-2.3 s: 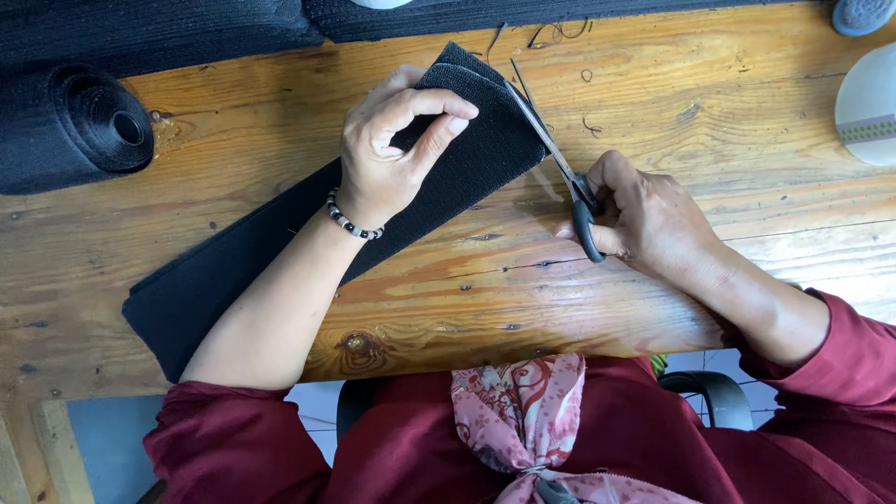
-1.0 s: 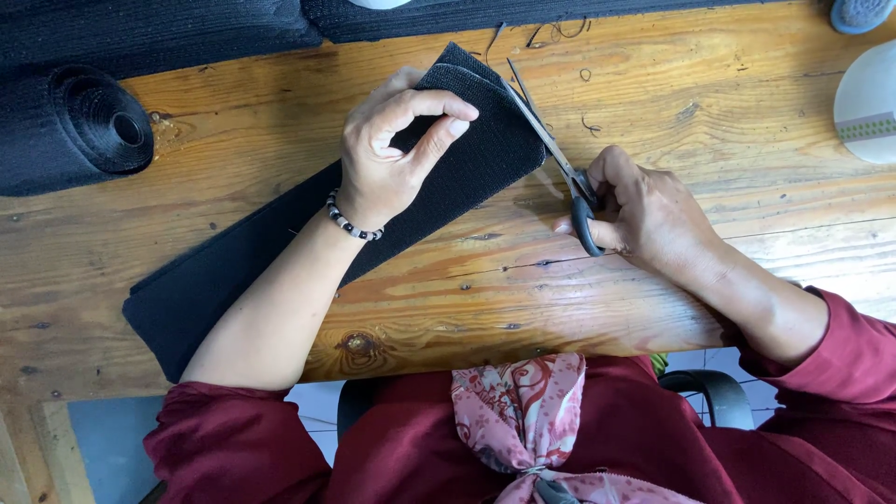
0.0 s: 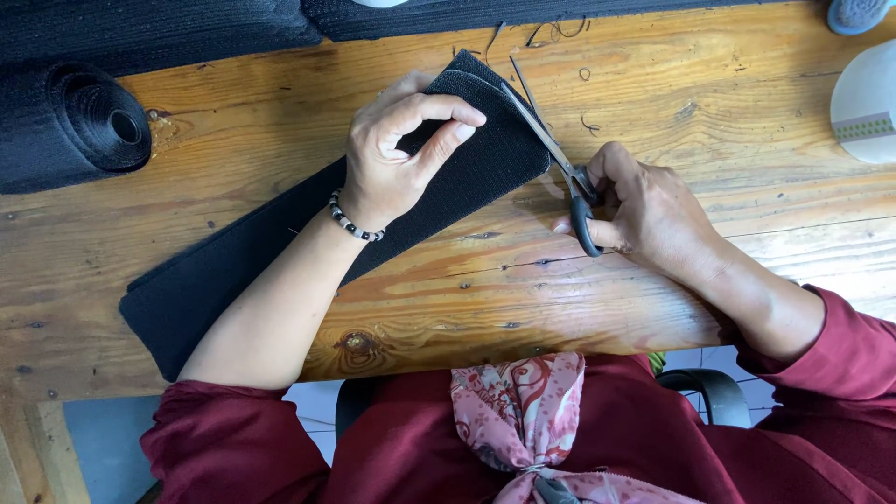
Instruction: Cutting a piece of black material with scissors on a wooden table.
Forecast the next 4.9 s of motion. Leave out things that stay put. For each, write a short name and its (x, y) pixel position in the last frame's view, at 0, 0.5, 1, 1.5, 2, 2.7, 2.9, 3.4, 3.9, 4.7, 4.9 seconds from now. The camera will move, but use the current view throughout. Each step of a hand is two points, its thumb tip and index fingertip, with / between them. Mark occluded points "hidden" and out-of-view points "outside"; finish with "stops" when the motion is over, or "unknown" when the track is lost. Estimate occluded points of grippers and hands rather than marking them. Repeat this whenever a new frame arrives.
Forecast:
left hand: (469, 120)/(475, 119) (470, 118)/(476, 120) (474, 122)/(480, 124) (475, 125)/(479, 127) (478, 131)/(484, 133) (485, 138)/(494, 140) (486, 139)/(492, 140) (487, 138)/(493, 140) (492, 145)/(498, 147) (497, 151)/(503, 150) (497, 152)/(503, 150)

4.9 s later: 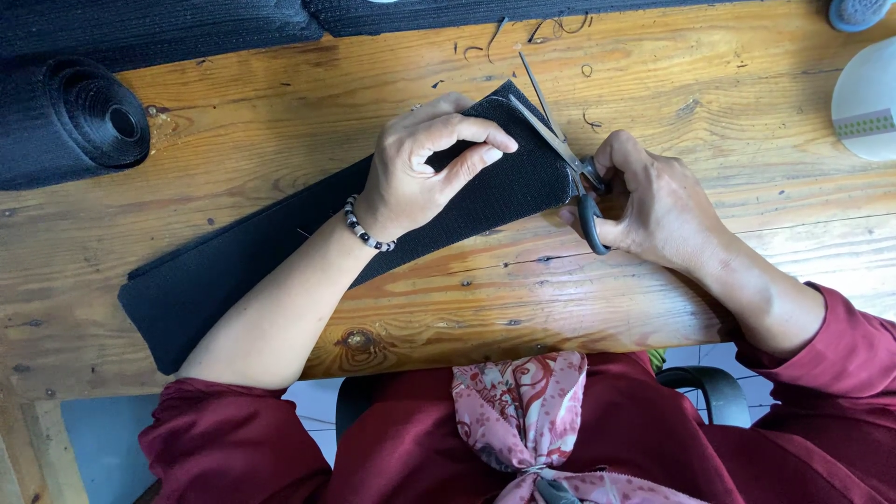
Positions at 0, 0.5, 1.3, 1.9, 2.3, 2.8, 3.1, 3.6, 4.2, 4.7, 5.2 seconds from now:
black-handled scissors: (575, 164) (578, 163) (578, 163) (578, 163) (578, 162) (577, 161) (578, 162) (580, 165) (578, 164) (612, 123) (613, 106)
left hand: (501, 147)/(507, 145) (500, 144)/(506, 145) (507, 151)/(515, 152) (511, 157)/(519, 160) (510, 156)/(521, 160) (515, 160)/(526, 163) (515, 161)/(525, 165) (515, 161)/(526, 164) (521, 168)/(532, 171) (523, 169)/(534, 170) (509, 140)/(521, 143)
right hand: (567, 219)/(607, 176) (571, 212)/(612, 180) (573, 218)/(608, 178) (571, 216)/(604, 174) (576, 212)/(606, 174) (577, 210)/(604, 172) (580, 207)/(608, 170) (582, 208)/(615, 173) (582, 209)/(610, 171) (593, 159)/(619, 143) (573, 169)/(586, 150)

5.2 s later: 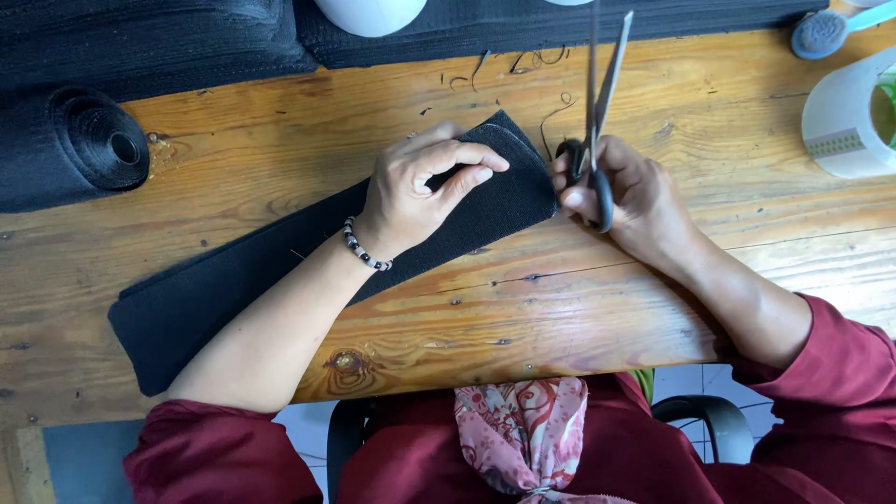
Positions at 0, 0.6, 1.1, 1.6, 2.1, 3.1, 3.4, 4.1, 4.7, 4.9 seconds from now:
black-handled scissors: (591, 133) (581, 139) (578, 134) (567, 134) (580, 137) (565, 141) (563, 142) (560, 147) (577, 140) (579, 141)
left hand: (490, 165)/(501, 167) (491, 166)/(505, 173) (489, 162)/(505, 168) (489, 160)/(512, 161) (481, 151)/(501, 148) (481, 141)/(509, 147) (481, 140)/(511, 155) (492, 147)/(511, 153) (485, 150)/(496, 147) (475, 143)/(482, 137)
right hand: (555, 192)/(567, 174) (550, 200)/(557, 188) (546, 197)/(555, 188) (548, 195)/(554, 186) (549, 187)/(550, 184) (537, 194)/(560, 195) (536, 192)/(565, 194) (537, 197)/(563, 192) (542, 188)/(559, 179) (544, 194)/(562, 183)

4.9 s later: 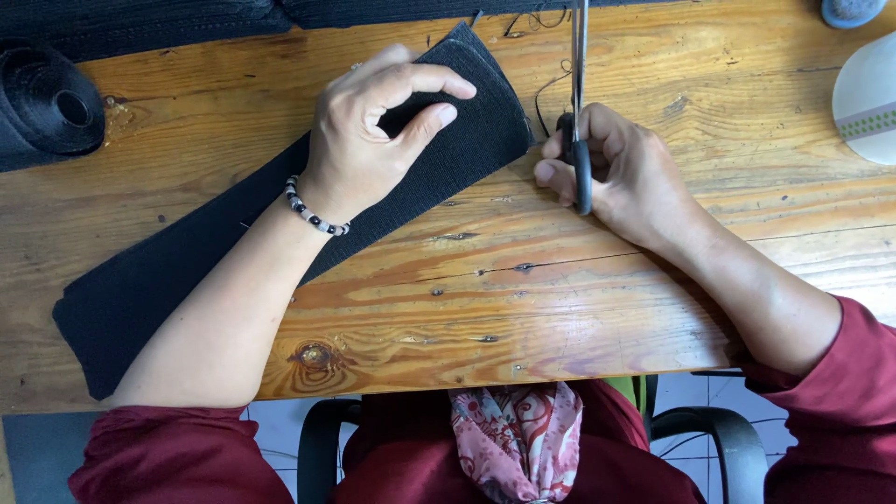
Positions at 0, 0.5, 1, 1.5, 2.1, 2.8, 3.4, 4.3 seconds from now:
black-handled scissors: (577, 109) (565, 118) (550, 156) stops
long strip of black material: (255, 202) (242, 205) stops
left hand: (455, 101)/(463, 92) (441, 84)/(443, 76) (422, 75)/(420, 67) (424, 77)/(423, 72) stops
right hand: (537, 170)/(558, 158) (545, 183)/(561, 172) (543, 226)/(567, 197) (539, 224)/(568, 195) (538, 224)/(571, 194) (537, 226)/(580, 192) (536, 226)/(586, 192) (536, 224)/(591, 192)

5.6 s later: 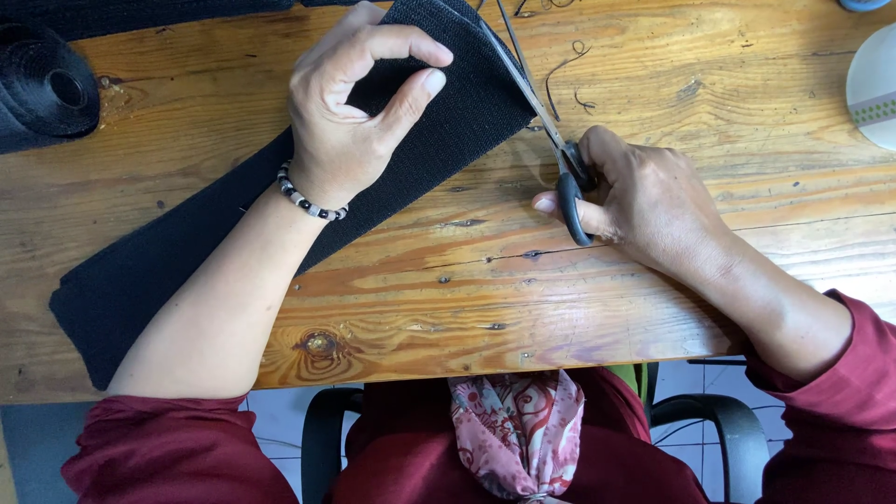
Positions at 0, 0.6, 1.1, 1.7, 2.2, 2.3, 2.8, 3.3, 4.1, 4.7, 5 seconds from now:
left hand: (438, 63)/(438, 61) (440, 64)/(436, 63) (436, 59)/(436, 62) (442, 68)/(438, 68) (440, 65)/(440, 67) (442, 66)/(438, 65) (453, 79)/(446, 78) stops
right hand: (542, 206)/(599, 178) (541, 207)/(595, 177) (545, 199)/(602, 180) (544, 201)/(601, 176) (547, 197)/(607, 180) (547, 197)/(601, 175) (540, 196)/(604, 167) (543, 216)/(600, 178) (546, 205)/(604, 180) (553, 220)/(574, 194) (551, 218)/(579, 184)

